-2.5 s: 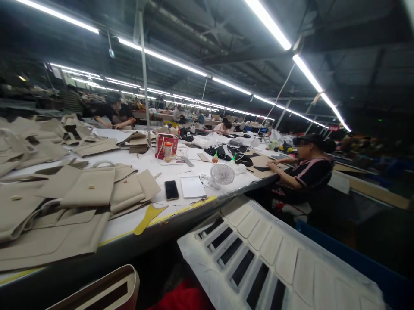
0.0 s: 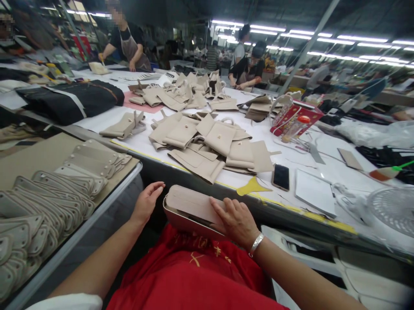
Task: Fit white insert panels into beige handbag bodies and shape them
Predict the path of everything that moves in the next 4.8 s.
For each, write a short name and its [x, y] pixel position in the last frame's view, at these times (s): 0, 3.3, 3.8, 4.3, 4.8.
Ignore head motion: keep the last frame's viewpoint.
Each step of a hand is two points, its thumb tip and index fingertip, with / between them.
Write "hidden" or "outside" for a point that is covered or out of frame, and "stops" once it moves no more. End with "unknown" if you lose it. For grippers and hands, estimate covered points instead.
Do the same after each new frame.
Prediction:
white insert panel with beige pocket: [193, 204] [201, 219] [198, 215] [196, 214] [202, 215]
beige handbag body: [193, 223] [196, 239] [196, 207] [195, 206] [204, 208]
left hand: [164, 188]/[165, 184] [172, 197]/[164, 206] stops

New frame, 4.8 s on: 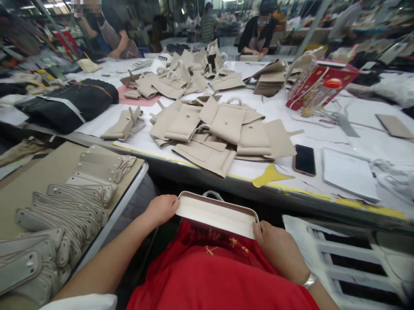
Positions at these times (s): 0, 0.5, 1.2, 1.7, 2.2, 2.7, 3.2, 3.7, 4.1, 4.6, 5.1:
white insert panel with beige pocket: [215, 216] [217, 217] [215, 216] [209, 214] [207, 214] [206, 210] [213, 215] [213, 217] [220, 222] [219, 221] [209, 216]
beige handbag body: [217, 203] [218, 203] [217, 203] [215, 203] [212, 202] [210, 200] [214, 203] [215, 203] [218, 233] [217, 229] [208, 225]
left hand: [179, 201]/[175, 208] [181, 201]/[176, 210] [184, 201]/[175, 206] [239, 245]/[247, 233] [242, 250]/[249, 236] [242, 253]/[251, 234] [181, 201]/[174, 204] [195, 201]/[196, 193] [230, 211]/[234, 214] [223, 212]/[231, 212] [201, 203]/[210, 208]
right hand: [254, 229]/[258, 233] [258, 232]/[256, 233] [255, 229]/[256, 233] [258, 226]/[260, 235] [260, 223]/[259, 232] [248, 219]/[257, 227] [249, 222]/[255, 227] [252, 218]/[256, 214] [245, 216]/[240, 214] [238, 213]/[242, 211] [218, 205]/[222, 202]

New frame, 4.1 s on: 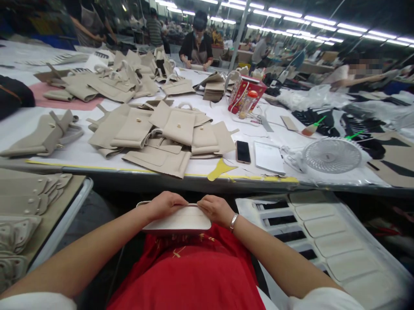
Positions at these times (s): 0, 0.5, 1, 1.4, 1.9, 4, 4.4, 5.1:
white insert panel with beige pocket: [178, 220] [177, 219] [168, 217] [168, 217] [170, 217] [168, 210] [168, 212] [166, 216]
beige handbag body: [177, 231] [177, 227] [167, 226] [168, 227] [169, 205] [169, 199] [169, 201] [165, 207]
left hand: [186, 207]/[191, 208] [181, 209]/[189, 207] [159, 207]/[168, 209] [135, 210]/[149, 207] [166, 225]/[171, 213] [154, 216]/[151, 221] [137, 218]/[136, 224] [190, 232]/[193, 203]
right hand: [200, 207]/[197, 207] [194, 206]/[197, 203] [175, 204]/[180, 201] [145, 209]/[152, 203] [187, 215]/[188, 209] [169, 216]/[164, 230] [146, 218]/[138, 233] [211, 173]/[219, 173]

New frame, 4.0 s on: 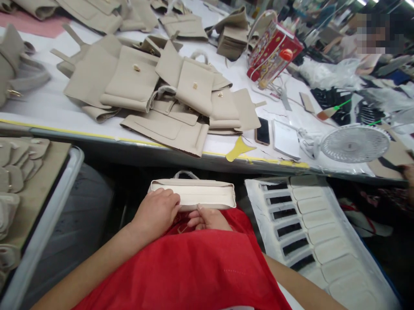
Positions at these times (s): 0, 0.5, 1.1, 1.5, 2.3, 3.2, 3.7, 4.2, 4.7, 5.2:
white insert panel with beige pocket: [193, 195] [193, 198] [189, 201] [194, 203] [198, 204] [212, 202] [211, 202] [211, 203] [208, 207] [198, 205]
beige handbag body: [193, 183] [193, 185] [187, 191] [194, 194] [199, 195] [213, 215] [211, 215] [212, 214] [209, 218] [199, 217]
yellow plastic scraper: [239, 149] [239, 149] [239, 149] [239, 146] [250, 159] [242, 201] [242, 200] [242, 202] [240, 201] [221, 182]
left hand: [179, 203]/[175, 207] [159, 205]/[158, 211] [215, 218]/[217, 188] [230, 219]/[228, 189] [235, 220]/[230, 189] [244, 182]/[237, 192] [240, 183]/[231, 191] [240, 182]/[234, 190] [235, 187]/[222, 196] [215, 186]/[207, 190]
right hand: [195, 202]/[189, 217] [167, 203]/[160, 220] [246, 156]/[250, 156] [243, 155]/[253, 148] [259, 174]/[260, 166] [238, 184]/[238, 188] [236, 183]/[235, 187] [237, 183]/[236, 188] [233, 186]/[233, 190] [209, 181]/[210, 182]

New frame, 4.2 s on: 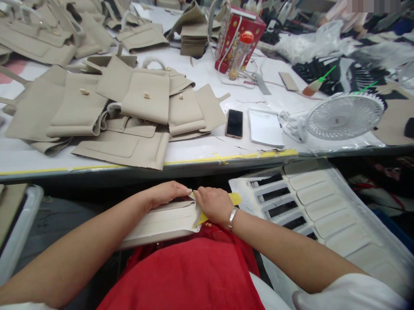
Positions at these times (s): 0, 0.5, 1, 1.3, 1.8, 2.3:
white insert panel with beige pocket: [162, 222] [159, 228] [149, 227] [161, 219] [140, 229] [136, 230]
beige handbag body: [162, 237] [158, 241] [149, 241] [158, 234] [141, 216] [136, 216]
yellow plastic scraper: [215, 209] [212, 209] [189, 192] [197, 187] [214, 223] [214, 223]
left hand: [194, 192]/[192, 202] [189, 199]/[180, 210] [162, 203]/[165, 206] [164, 234]/[161, 200] [190, 231]/[188, 192] [184, 227]/[190, 197]
right hand: [195, 193]/[200, 197] [189, 197]/[196, 200] [158, 198]/[168, 196] [182, 185]/[191, 183] [200, 211]/[205, 212] [196, 208]/[201, 210]

